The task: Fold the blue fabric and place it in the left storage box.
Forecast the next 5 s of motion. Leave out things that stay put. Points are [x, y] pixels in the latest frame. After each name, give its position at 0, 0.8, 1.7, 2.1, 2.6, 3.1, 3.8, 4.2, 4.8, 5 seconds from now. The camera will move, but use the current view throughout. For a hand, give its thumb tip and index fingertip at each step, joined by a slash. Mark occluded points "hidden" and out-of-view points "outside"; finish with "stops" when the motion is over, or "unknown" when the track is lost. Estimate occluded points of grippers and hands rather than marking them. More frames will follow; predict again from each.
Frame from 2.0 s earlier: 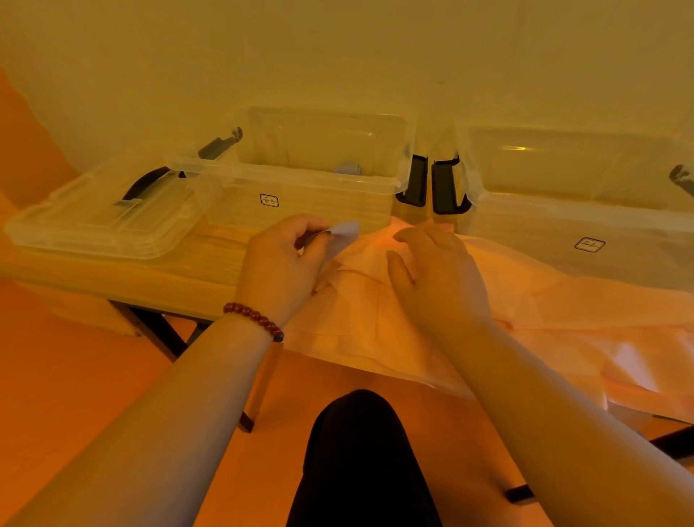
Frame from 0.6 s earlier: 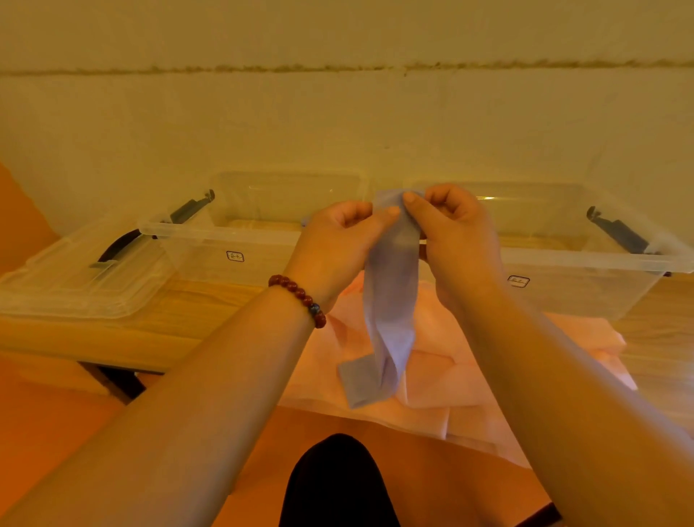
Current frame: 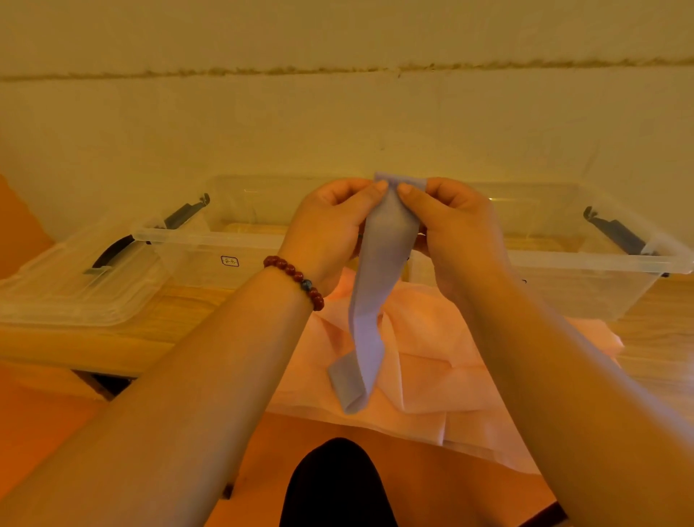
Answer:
blue fabric strip: [374, 288] [390, 273] [395, 291] [384, 297] [385, 296] [389, 295] [392, 298] [394, 292] [403, 297] [403, 296]
left hand: [389, 181]/[392, 194] [363, 309]/[373, 296] [389, 221]/[393, 217] [384, 225]/[392, 227] [379, 221]/[386, 221] [391, 230]/[403, 232] [386, 231]/[399, 229] [394, 227]/[404, 234] [400, 219]/[414, 227] [398, 217]/[414, 232]
right hand: [398, 185]/[393, 198] [447, 182]/[455, 206] [418, 204]/[418, 195] [414, 224]/[393, 214] [400, 216]/[399, 209] [404, 216]/[398, 219] [399, 221]/[397, 223] [409, 209]/[407, 203] [419, 223]/[405, 212] [414, 208]/[411, 202]

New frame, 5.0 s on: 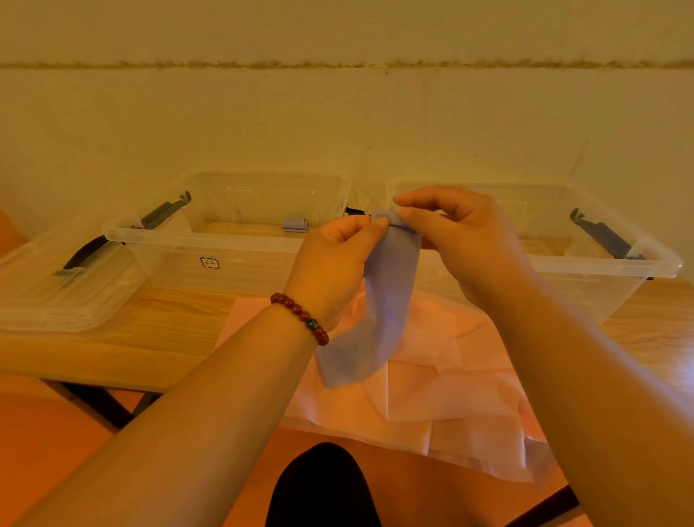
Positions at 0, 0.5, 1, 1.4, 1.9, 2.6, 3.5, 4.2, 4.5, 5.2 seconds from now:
left hand: [383, 220]/[399, 236] [385, 236]/[399, 242] [380, 229]/[396, 244] [390, 235]/[398, 251] [392, 231]/[405, 245] [385, 227]/[401, 239] [386, 241]/[401, 240] [383, 222]/[386, 255] [383, 227]/[401, 236] [386, 226]/[402, 238]
right hand: [399, 210]/[396, 204] [405, 220]/[395, 214] [393, 227]/[388, 219] [400, 208]/[399, 205] [408, 217]/[393, 214] [396, 226]/[397, 224] [401, 222]/[397, 216] [394, 227]/[383, 220] [403, 219]/[395, 219] [398, 232]/[391, 217]

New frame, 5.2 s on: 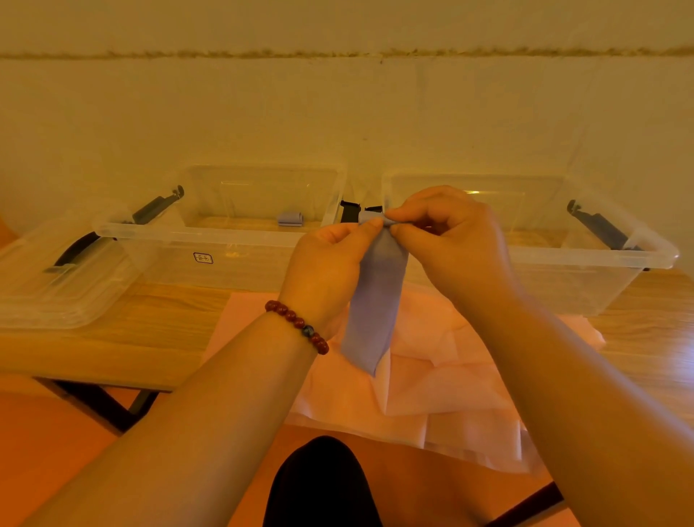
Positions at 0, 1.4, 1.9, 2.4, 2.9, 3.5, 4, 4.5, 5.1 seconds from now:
blue fabric strip: [375, 291] [383, 282] [387, 277] [388, 277] [387, 273] [389, 275] [388, 276] [388, 277] [391, 268]
left hand: [380, 218]/[397, 230] [383, 231]/[396, 231] [387, 235]/[397, 244] [382, 228]/[400, 239] [383, 229]/[399, 233] [389, 243]/[395, 249] [387, 240]/[395, 244] [383, 231]/[396, 237] [387, 242]/[395, 252]
right hand: [392, 224]/[385, 208] [395, 220]/[391, 213] [397, 224]/[397, 214] [396, 218]/[395, 209] [392, 228]/[392, 211] [398, 217]/[397, 204] [394, 234]/[391, 219] [392, 226]/[389, 218] [401, 236]/[393, 218]

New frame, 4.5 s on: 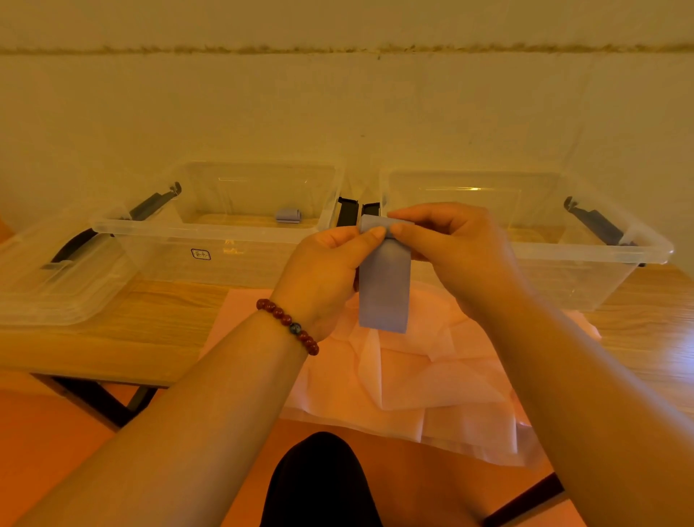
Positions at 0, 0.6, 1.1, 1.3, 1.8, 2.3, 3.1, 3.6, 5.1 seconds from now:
blue fabric strip: [385, 272] [388, 262] [385, 265] [383, 263] [383, 264] [380, 262] [373, 254] [379, 243] [341, 232]
left hand: [381, 226]/[393, 232] [384, 237]/[392, 247] [378, 229]/[386, 244] [377, 231]/[389, 241] [376, 242]/[386, 238] [370, 231]/[386, 235] [373, 236]/[379, 237] [377, 246]/[384, 241] [319, 223]/[320, 207]
right hand: [390, 221]/[386, 213] [398, 231]/[390, 213] [385, 225]/[389, 205] [388, 221]/[389, 205] [388, 234]/[386, 216] [390, 225]/[381, 215] [381, 244]/[377, 213] [388, 236]/[386, 220] [347, 232]/[345, 213]

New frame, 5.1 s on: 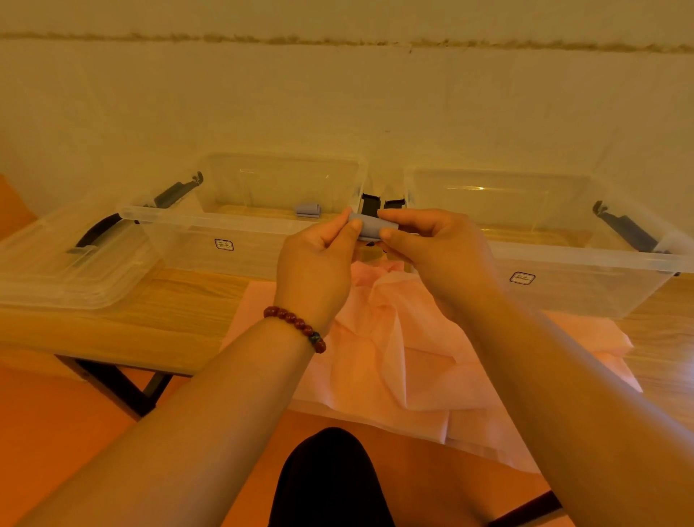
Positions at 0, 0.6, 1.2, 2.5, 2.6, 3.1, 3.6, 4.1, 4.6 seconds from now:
blue fabric strip: [373, 227] [333, 212] [297, 186] [272, 199] [273, 201] stops
left hand: [351, 217]/[351, 201] [315, 204]/[318, 194] [242, 187]/[243, 184] [194, 157]/[191, 155] [195, 157]/[192, 156] [194, 161]/[192, 160] stops
right hand: [380, 228]/[380, 208] [345, 212]/[342, 197] [307, 191]/[305, 179] [279, 195]/[284, 197] [279, 197]/[283, 198] [279, 201]/[285, 202] stops

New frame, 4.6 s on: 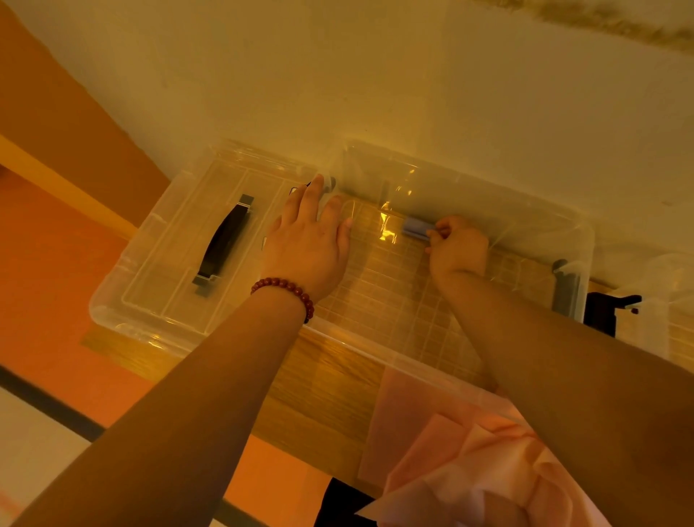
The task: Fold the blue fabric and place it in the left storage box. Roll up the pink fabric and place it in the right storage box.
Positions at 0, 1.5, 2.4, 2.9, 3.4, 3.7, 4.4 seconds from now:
pink fabric piece: [529, 484] [529, 484] [529, 484] [529, 484] [529, 484] [545, 481] outside
left hand: [345, 219]/[333, 192] [502, 339]/[480, 309] [559, 473]/[552, 422] [547, 521]/[553, 471] [591, 523]/[593, 476] [579, 476]/[581, 470] outside
right hand: [430, 229]/[433, 226] [551, 357]/[542, 336] [611, 517]/[608, 455] outside/[616, 510] outside/[606, 494] [610, 518]/[613, 481] outside

